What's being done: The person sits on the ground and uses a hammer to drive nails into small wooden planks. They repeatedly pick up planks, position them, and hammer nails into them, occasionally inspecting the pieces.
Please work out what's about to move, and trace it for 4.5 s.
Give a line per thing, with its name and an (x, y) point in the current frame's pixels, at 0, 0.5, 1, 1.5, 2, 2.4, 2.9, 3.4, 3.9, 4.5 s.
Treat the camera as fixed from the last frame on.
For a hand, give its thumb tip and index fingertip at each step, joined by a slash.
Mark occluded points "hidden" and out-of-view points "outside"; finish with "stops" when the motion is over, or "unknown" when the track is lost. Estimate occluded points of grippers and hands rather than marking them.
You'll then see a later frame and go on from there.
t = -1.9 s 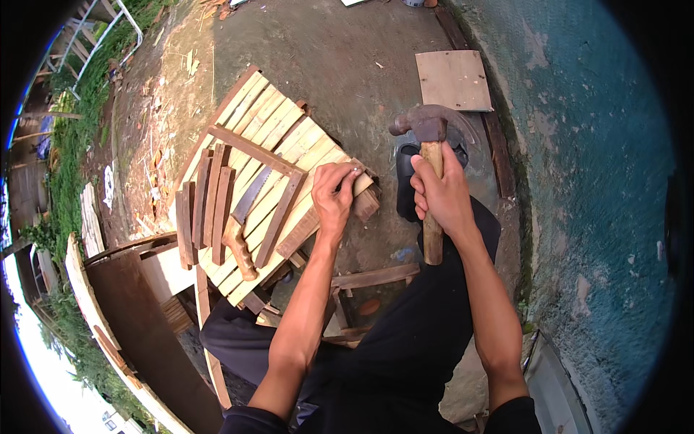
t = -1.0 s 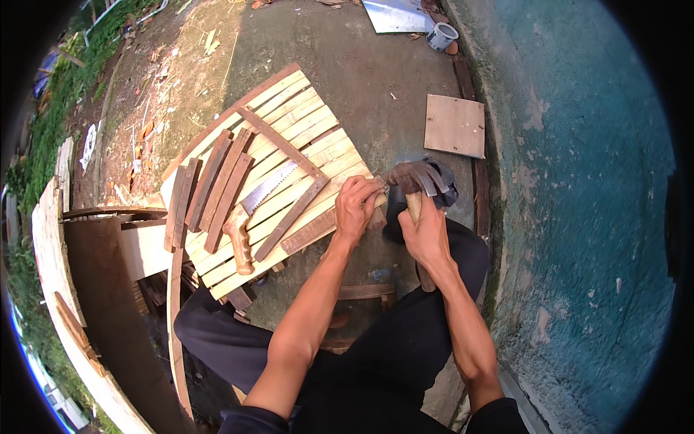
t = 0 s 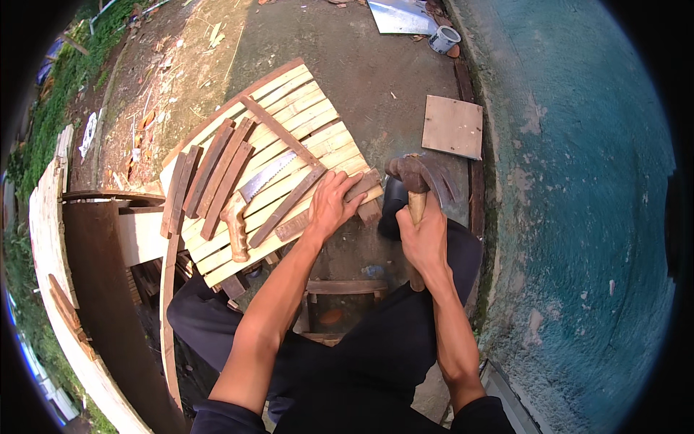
claw hammer with wooden handle: (418, 202) (413, 207) (402, 207) (421, 217) (429, 208) (417, 207) (385, 236) (402, 214) (403, 210) (416, 196)
right hand: (404, 213)/(411, 196) (397, 212)/(406, 195) (393, 214)/(401, 198) (403, 218)/(408, 211) (408, 214)/(413, 203) (406, 206)/(414, 196) (389, 240)/(386, 226) (404, 220)/(404, 212) (409, 212)/(409, 207) (402, 200)/(406, 197)

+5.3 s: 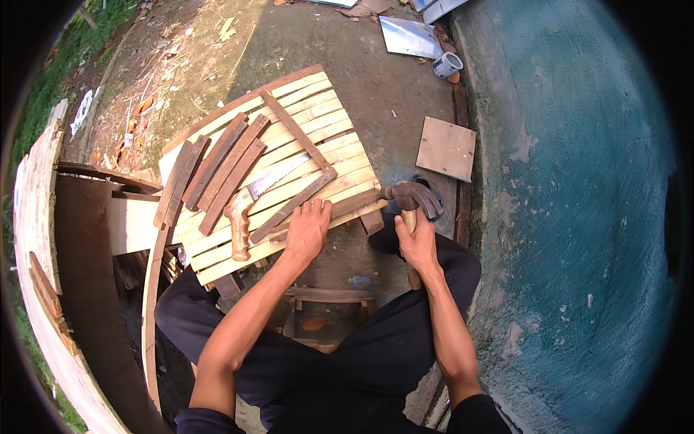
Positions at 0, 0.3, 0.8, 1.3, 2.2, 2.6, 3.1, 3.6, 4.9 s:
claw hammer with wooden handle: (410, 217) (389, 208) (387, 212) (415, 208) (412, 210) (411, 211) (414, 210) (413, 212) (419, 198)
short brown wooden plank: (326, 214) (317, 222) (329, 194) (343, 191) (336, 211) (338, 214) (339, 201) (337, 205) (335, 212)
left hand: (325, 219)/(329, 200) (309, 223)/(312, 211) (337, 200)/(329, 198) (368, 206)/(342, 181) (352, 217)/(351, 193) (365, 215)/(355, 192) (346, 211)/(341, 194) (339, 207)/(340, 192) (342, 210)/(346, 197)
right hand: (398, 213)/(406, 204) (380, 208)/(386, 206) (381, 218)/(389, 197) (406, 204)/(410, 199) (404, 212)/(409, 206) (402, 215)/(408, 204) (405, 209)/(408, 206) (408, 210)/(413, 196) (410, 201)/(416, 195)

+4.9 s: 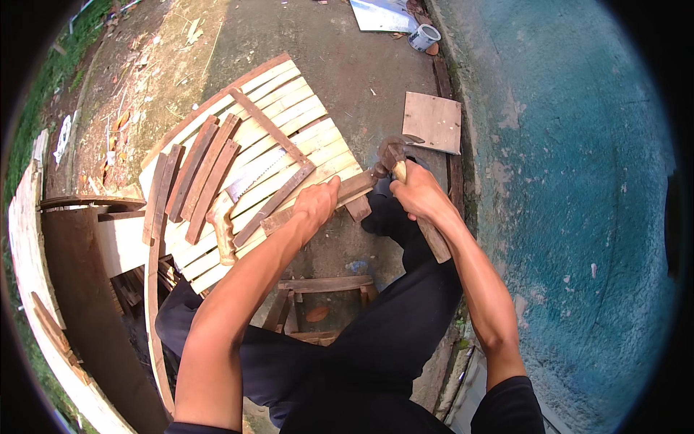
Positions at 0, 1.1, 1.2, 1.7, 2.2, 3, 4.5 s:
claw hammer with wooden handle: (404, 179) (405, 181) (415, 173) (410, 200) (427, 213) (395, 191) (382, 205)
short brown wooden plank: (320, 202) (319, 201) (319, 202) (317, 200) (338, 196) (324, 202) (330, 195)
left hand: (327, 199)/(330, 185) (329, 196)/(329, 187) (329, 196)/(331, 187) (339, 197)/(332, 181) (360, 193)/(343, 183) (357, 184)/(352, 156) (357, 187)/(353, 160)
right hand: (394, 183)/(401, 175) (395, 182)/(402, 172) (404, 175)/(410, 167) (402, 202)/(403, 185) (412, 214)/(415, 206) (382, 192)/(388, 172) (372, 210)/(372, 209)

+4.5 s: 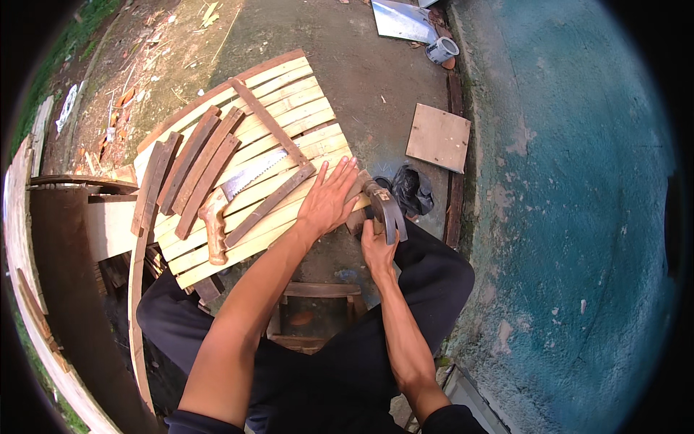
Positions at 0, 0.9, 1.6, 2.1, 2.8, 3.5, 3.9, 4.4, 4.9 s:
claw hammer with wooden handle: (380, 219) (393, 225) (417, 218) (413, 219) (345, 204) (340, 195) stops
short brown wooden plank: (327, 203) (328, 206) (331, 196) (330, 229) (215, 280) (201, 265) (136, 258) (152, 244) (192, 237)
L-shaped wooden frame piece: (305, 169) (305, 169) (305, 169) (305, 169) (305, 169) (298, 158) (277, 158) (273, 225) (290, 223)
left hand: (357, 198)/(356, 169) (358, 201)/(356, 173) (355, 187)/(356, 175) (355, 193)/(362, 177) (197, 239)/(212, 219) (180, 232)/(190, 210) (120, 225)/(130, 197) (167, 216)/(166, 169) (225, 205)/(216, 170)
right hand: (369, 223)/(369, 222) (379, 220)/(380, 213) (398, 214)/(403, 213) (398, 217)/(404, 212) (346, 211)/(350, 192) (302, 142)/(315, 122) (278, 135)/(280, 110) (269, 207)/(262, 171) (278, 210)/(278, 175)

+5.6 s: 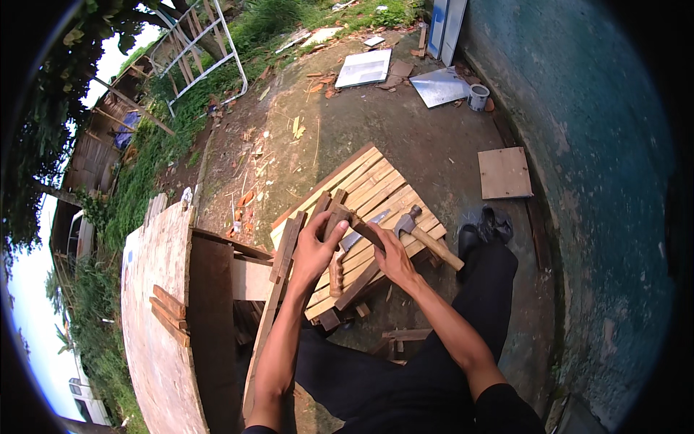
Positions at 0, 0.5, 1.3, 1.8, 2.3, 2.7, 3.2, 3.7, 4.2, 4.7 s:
claw hammer with wooden handle: (424, 237) (424, 237) (424, 237) (424, 237) (424, 237) (424, 237) (430, 230) (418, 260) (343, 313) (337, 313)
short brown wooden plank: (325, 244) (330, 239) (329, 233) (338, 235) (291, 250) (302, 308) (370, 357) (349, 358) stops
L-shaped wooden frame piece: (385, 252) (383, 252) (390, 250) (397, 249) (376, 234) (383, 237) stops
left hand: (347, 224)/(338, 219) (352, 226)/(335, 213) (350, 234)/(332, 212) (358, 236)/(343, 215) (302, 222)/(301, 209) (280, 267)/(305, 261) (359, 330)/(366, 328) (333, 333)/(342, 333) (334, 331)/(343, 332) (336, 328)/(346, 332)
right hand: (378, 249)/(373, 222) (377, 248)/(372, 222) (387, 253)/(389, 227) (401, 232)/(404, 213) (354, 207)/(363, 195) (378, 191)/(390, 181) (439, 240)/(438, 231) (411, 271)/(420, 264) (340, 321)/(346, 311) (338, 322)/(341, 313)

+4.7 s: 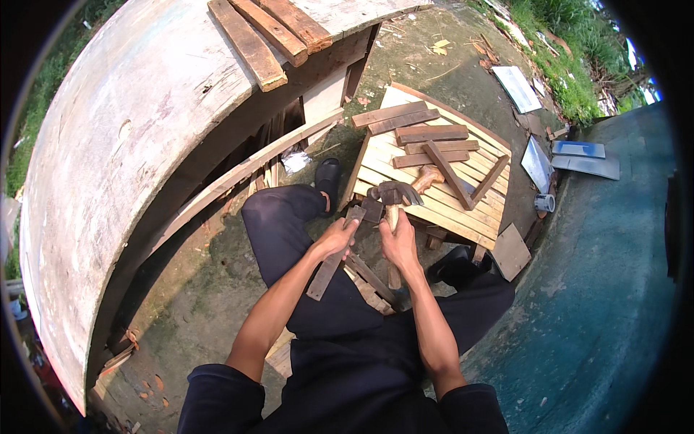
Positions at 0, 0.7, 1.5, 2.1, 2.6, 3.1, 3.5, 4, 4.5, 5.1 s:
claw hammer with wooden handle: (393, 216) (401, 211) (399, 232) (377, 224) (383, 240) (459, 273) (474, 290) (496, 284) (485, 273) (494, 281)
short brown wooden plank: (336, 254) (337, 255) (336, 257) (331, 256) (334, 266) (371, 262) (405, 267) (436, 239) (433, 235) (436, 232)
left hand: (359, 220)/(351, 228) (359, 221)/(350, 228) (356, 222)/(349, 228) (352, 218)/(347, 227) (357, 228)/(353, 240) (389, 222)/(412, 234) (441, 260)/(435, 255) (455, 255)/(446, 236) (451, 244)/(444, 235) (443, 244)/(443, 229)
right hand: (382, 222)/(387, 216) (390, 225)/(400, 211) (384, 237)/(387, 229) (368, 234)/(374, 225) (374, 247)/(378, 231) (444, 272)/(447, 271) (462, 286)/(465, 282) (488, 280)/(490, 275) (479, 272)/(480, 267) (486, 276)/(486, 273)

